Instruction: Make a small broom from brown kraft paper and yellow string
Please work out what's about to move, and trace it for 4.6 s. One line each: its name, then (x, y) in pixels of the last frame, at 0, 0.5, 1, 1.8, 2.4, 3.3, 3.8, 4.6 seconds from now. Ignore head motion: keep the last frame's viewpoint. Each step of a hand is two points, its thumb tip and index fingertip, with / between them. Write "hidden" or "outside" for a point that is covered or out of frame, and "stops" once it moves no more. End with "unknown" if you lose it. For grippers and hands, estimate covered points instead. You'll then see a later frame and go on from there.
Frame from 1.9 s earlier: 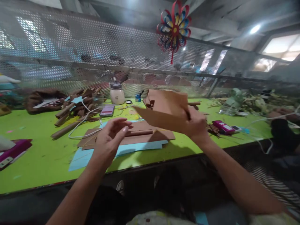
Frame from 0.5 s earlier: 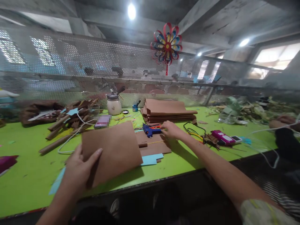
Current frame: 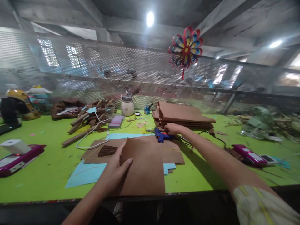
folded brown kraft paper sheet: (143, 166) (151, 163) (152, 167) (153, 173) (155, 175) (156, 182) (156, 159) (147, 136)
red and black utility knife: (164, 132) (175, 119) (167, 118) (174, 119) (146, 117) (150, 117) (170, 133) (188, 125)
left hand: (133, 156)/(128, 140) (142, 156)/(139, 139) (141, 161)/(141, 144) (141, 165)/(141, 147) (140, 166)/(142, 148) (143, 165)/(148, 156) (145, 149)/(147, 143) (139, 131)/(138, 129)
right hand: (167, 133)/(166, 131) (184, 123)/(181, 121) (176, 117)/(174, 116) (188, 119)/(187, 121) (159, 114)/(155, 115) (158, 119)/(158, 118) (176, 142)/(174, 138) (187, 132)/(189, 131)

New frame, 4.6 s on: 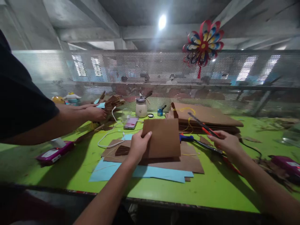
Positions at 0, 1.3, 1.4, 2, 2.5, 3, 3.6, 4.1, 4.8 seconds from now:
folded brown kraft paper sheet: (161, 138) (169, 164) (169, 163) (188, 163) (195, 173) (192, 170) stops
red and black utility knife: (206, 128) (236, 181) (237, 181) (251, 202) (249, 209) (248, 209) (246, 211) (239, 211) (220, 206)
left hand: (153, 133)/(151, 131) (159, 157)/(159, 152) (159, 157)/(159, 152) (176, 155)/(173, 151) (188, 168)/(192, 163) (196, 176)/(200, 173) stops
right hand: (206, 136)/(207, 134) (253, 196)/(240, 178) (259, 200)/(245, 180) (264, 214)/(247, 195) (268, 221)/(247, 199) (263, 220)/(238, 199) (264, 224)/(239, 202) outside/(234, 202) (232, 218)/(218, 203)

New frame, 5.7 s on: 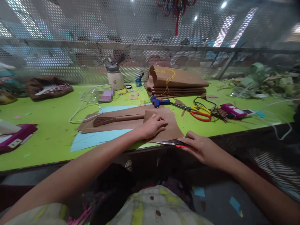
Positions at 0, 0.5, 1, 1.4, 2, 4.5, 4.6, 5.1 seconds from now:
folded brown kraft paper sheet: (163, 126) (165, 130) (166, 131) (165, 131) (165, 131) (142, 145) (138, 152) (148, 131)
red and black utility knife: (177, 144) (185, 148) (179, 150) (176, 150) (182, 149) (185, 118) stops
pile of blue and brown paper sheets: (117, 128) (117, 128) (117, 128) (117, 128) (117, 128) (116, 122) stops
left hand: (166, 128)/(167, 124) (168, 131)/(166, 133) (162, 132)/(166, 130) (163, 133)/(167, 131) (162, 132)/(163, 131) (126, 128)/(130, 126) stops
right hand: (185, 148)/(177, 142) (195, 153)/(184, 144) (186, 154)/(177, 146) (185, 156)/(175, 148) (191, 152)/(181, 142) (158, 144)/(153, 143) (159, 146)/(152, 145) (162, 130)/(155, 127)

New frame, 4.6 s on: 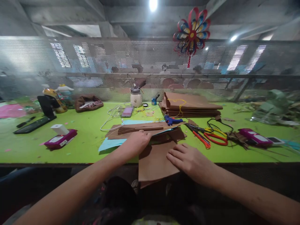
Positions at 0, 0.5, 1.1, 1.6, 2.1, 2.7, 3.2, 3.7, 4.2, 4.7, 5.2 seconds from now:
folded brown kraft paper sheet: (157, 161) (164, 145) (162, 142) (158, 146) (152, 148) stops
pile of blue and brown paper sheets: (138, 134) (139, 133) (141, 133) (142, 132) (139, 135) (139, 135) (141, 135) (141, 135) (146, 130) (148, 130) (148, 128)
left hand: (145, 140)/(148, 138) (145, 140)/(148, 139) (145, 142)/(146, 143) (143, 143)/(146, 144) (147, 147)/(146, 150) (147, 133)/(150, 128) (153, 157)/(157, 143) (154, 154)/(158, 143) (152, 130)/(151, 133) (151, 128)/(152, 126) (150, 126)/(151, 129)
right hand: (174, 161)/(168, 158) (177, 146)/(170, 142) (175, 145)/(168, 141) (172, 148)/(164, 142) (179, 133)/(178, 136) (173, 154)/(168, 149) (171, 150)/(170, 148) (174, 147)/(172, 149) (180, 123)/(177, 123) (162, 142)/(161, 141) (162, 138)/(160, 140)

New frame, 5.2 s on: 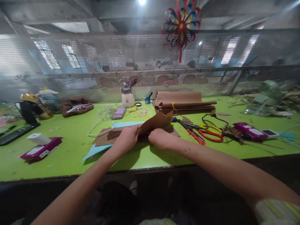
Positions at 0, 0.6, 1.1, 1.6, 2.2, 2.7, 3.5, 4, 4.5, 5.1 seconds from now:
rolled brown paper broom: (117, 133) (117, 133) (122, 130) (124, 120) (124, 130) (123, 131) (99, 136) (116, 140) (119, 118) (128, 102)
small brown paper strip: hidden hidden (146, 135) (137, 139) (138, 145) (137, 145) (130, 147) (132, 145) stops
thin yellow string: hidden hidden hidden (97, 142) (97, 142) (97, 142) (97, 147) (97, 152) (110, 123) (118, 105)
pile of blue and brown paper sheets: (137, 131) (131, 139) (131, 144) stops
left hand: (139, 130)/(142, 132) (144, 148)/(146, 146) (130, 131)/(131, 129) (131, 130)/(135, 129) (133, 139)/(135, 140) (133, 141)/(135, 137) (110, 143)/(115, 142) (91, 151)/(93, 153) (99, 121)/(104, 118) (105, 90)/(107, 92)

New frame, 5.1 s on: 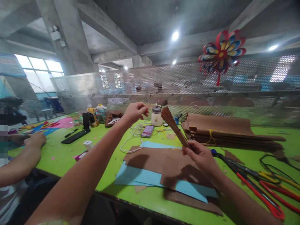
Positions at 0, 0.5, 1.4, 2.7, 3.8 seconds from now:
rolled brown paper broom: (176, 128) (180, 121) (174, 130) (173, 135) (166, 140)
thin yellow string: (157, 125) (183, 147) (182, 151) (181, 153) (178, 160)
left hand: (149, 110)/(150, 112) (184, 137)/(187, 137) (186, 133)/(181, 128) (179, 141)/(179, 142) (180, 156)/(178, 166)
right hand: (185, 149)/(183, 146) (188, 144)/(187, 141) (183, 149)/(181, 148) (183, 152)/(180, 153) (180, 156)/(177, 158)

